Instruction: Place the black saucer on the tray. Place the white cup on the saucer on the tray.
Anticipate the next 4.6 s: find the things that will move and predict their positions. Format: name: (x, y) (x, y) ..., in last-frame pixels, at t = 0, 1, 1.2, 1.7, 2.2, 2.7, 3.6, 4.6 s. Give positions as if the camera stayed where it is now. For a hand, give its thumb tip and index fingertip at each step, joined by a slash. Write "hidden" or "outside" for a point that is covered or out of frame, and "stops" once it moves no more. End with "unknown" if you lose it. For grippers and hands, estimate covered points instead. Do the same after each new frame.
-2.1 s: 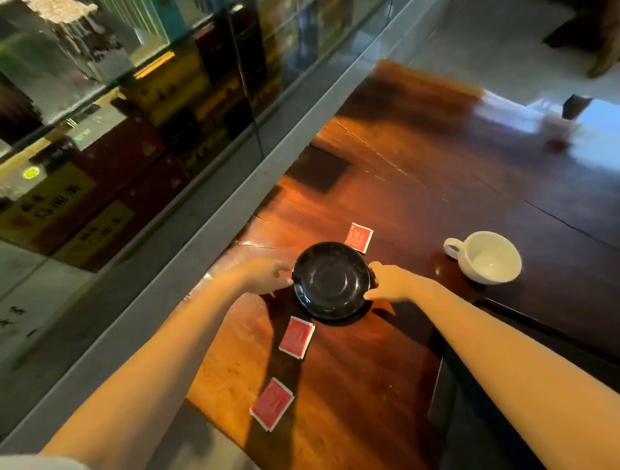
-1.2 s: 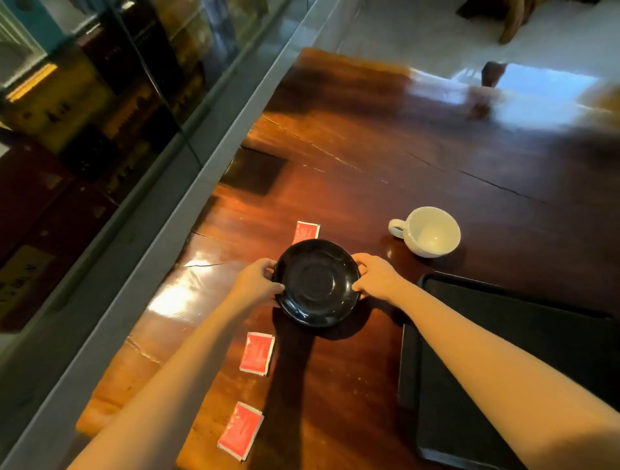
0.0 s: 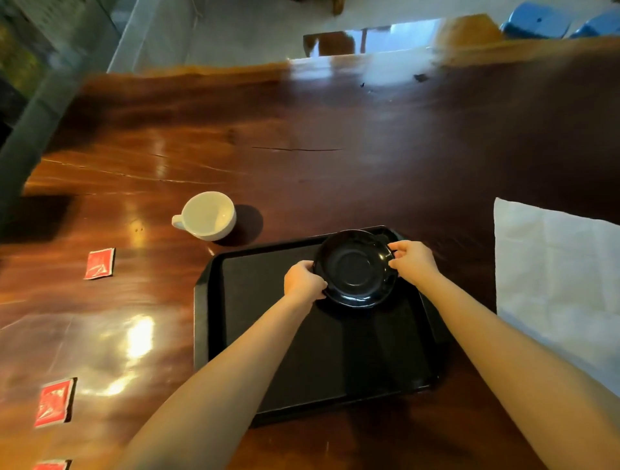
black saucer: (356, 268) (359, 281) (359, 281) (356, 288) stops
white cup: (208, 216) (208, 216) (208, 216) (208, 216) (208, 216) (211, 213) (352, 210) (362, 273)
left hand: (322, 286)/(319, 265) (324, 292)/(321, 271) (326, 286)/(319, 269) (227, 261)/(225, 252) (171, 242)/(166, 225) (185, 225)/(193, 217) (310, 211)/(318, 201) (319, 277)/(332, 278)
right hand: (393, 263)/(391, 244) (400, 284)/(397, 260) (396, 281)/(399, 256) (306, 239)/(307, 221) (232, 237)/(238, 203) (215, 239)/(220, 201) (354, 252)/(366, 186) (372, 307)/(374, 252)

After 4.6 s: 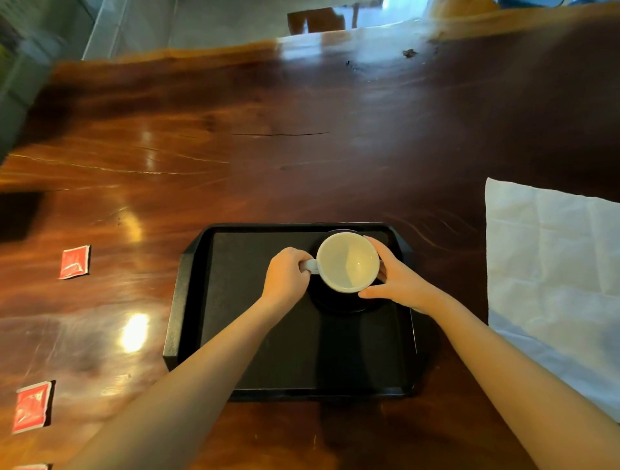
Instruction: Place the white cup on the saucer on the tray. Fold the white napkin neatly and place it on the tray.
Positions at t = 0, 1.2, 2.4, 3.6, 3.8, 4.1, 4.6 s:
white cloth napkin: (560, 283) (560, 283) (560, 283) (562, 285) (555, 283) (529, 283) (537, 273)
left hand: (302, 268)/(316, 269) (300, 271)/(305, 244) (560, 396)/(556, 358) (547, 360)/(544, 364) (514, 372)/(522, 361) (492, 368)/(496, 366) (498, 277)/(502, 278)
right hand: (358, 297)/(359, 239) (372, 286)/(374, 239) (560, 385)/(569, 338) outside outside outside/(613, 330) outside

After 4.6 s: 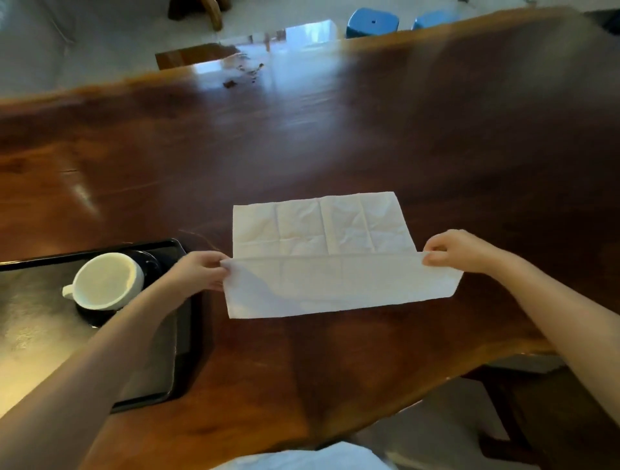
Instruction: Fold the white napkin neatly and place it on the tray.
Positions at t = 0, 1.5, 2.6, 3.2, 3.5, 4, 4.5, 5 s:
white cloth napkin: (331, 262) (320, 249) (318, 251) (317, 249) (315, 249) (314, 245) (319, 239) (314, 241)
left hand: (228, 271)/(236, 272) (240, 208)/(239, 210) (233, 206)/(229, 211) (286, 217)/(272, 202) (263, 225)/(242, 210) (336, 243)/(323, 224) (268, 256)/(248, 237) (267, 259)/(248, 238)
right hand: (422, 259)/(423, 263) (382, 185)/(385, 185) (382, 179)/(382, 183) (298, 217)/(295, 200) (348, 205)/(349, 186) (351, 204)/(352, 185) (297, 233)/(296, 213) (359, 250)/(358, 225)

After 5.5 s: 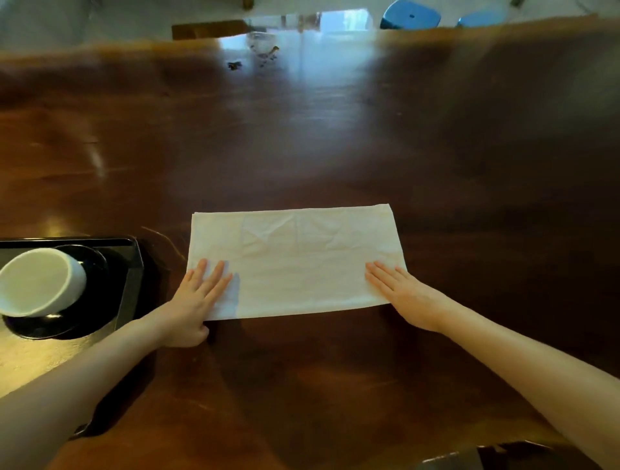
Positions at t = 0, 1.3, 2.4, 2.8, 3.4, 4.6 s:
white cloth napkin: (295, 263) (297, 235) (297, 236) (296, 237) (297, 240) (305, 257)
left hand: (205, 320)/(226, 267) (191, 217)/(189, 229) (259, 237)/(249, 212) (246, 243)/(238, 215) (212, 274)/(243, 243) (208, 267)/(191, 250)
right hand: (399, 294)/(370, 264) (389, 196)/(387, 210) (276, 238)/(277, 213) (346, 232)/(350, 207) (389, 253)/(374, 224) (398, 249)/(405, 240)

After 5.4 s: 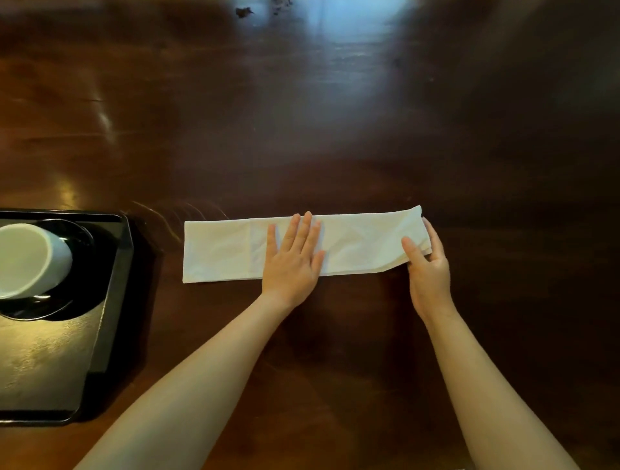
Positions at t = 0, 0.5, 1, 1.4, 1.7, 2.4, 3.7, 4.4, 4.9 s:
white cloth napkin: (306, 245) (300, 245) (278, 247) (278, 246) (277, 247) (277, 247) (281, 245) (271, 231) (275, 240)
left hand: (321, 250)/(314, 219) (319, 242)/(309, 213) (300, 243)/(293, 217) (302, 243)/(294, 217) (309, 243)/(301, 216) (324, 251)/(309, 219) (320, 236)/(315, 208) (304, 251)/(319, 222) (268, 285)/(257, 258)
right hand: (400, 236)/(420, 219) (388, 226)/(393, 213) (322, 260)/(326, 225) (318, 266)/(319, 233) (307, 271)/(317, 231) (324, 251)/(327, 220) (343, 250)/(350, 213) (306, 280)/(319, 235) (279, 315)/(300, 278)

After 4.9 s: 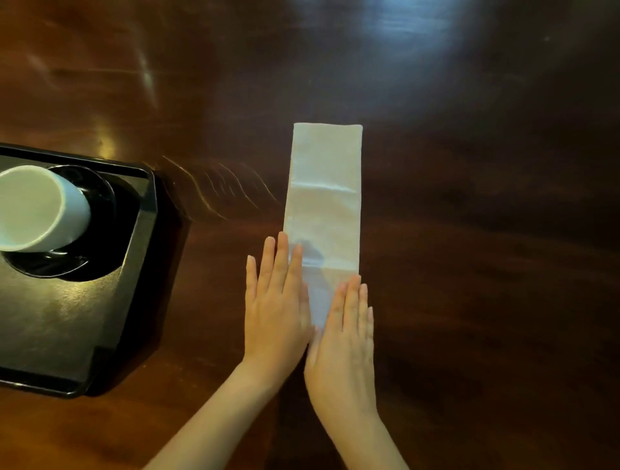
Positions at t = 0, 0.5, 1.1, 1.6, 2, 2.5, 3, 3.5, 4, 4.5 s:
white cloth napkin: (323, 225) (306, 231) (299, 219) (260, 244) (262, 249) (263, 249) (263, 250) (259, 255) (270, 257) (267, 257)
left hand: (308, 279)/(298, 243) (314, 305)/(287, 265) (266, 260)/(240, 222) (273, 256)/(246, 222) (265, 257)/(244, 222) (262, 258)/(249, 216) (257, 257)/(252, 215) (261, 277)/(252, 247) (249, 267)/(251, 236) (251, 266)/(253, 235)
right hand: (317, 316)/(347, 275) (361, 169)/(370, 170) (366, 162)/(367, 155) (288, 246)/(267, 217) (281, 263)/(271, 227) (275, 267)/(268, 205) (275, 274)/(274, 210) (268, 284)/(291, 234) (291, 258)/(282, 220) (330, 334)/(305, 290)

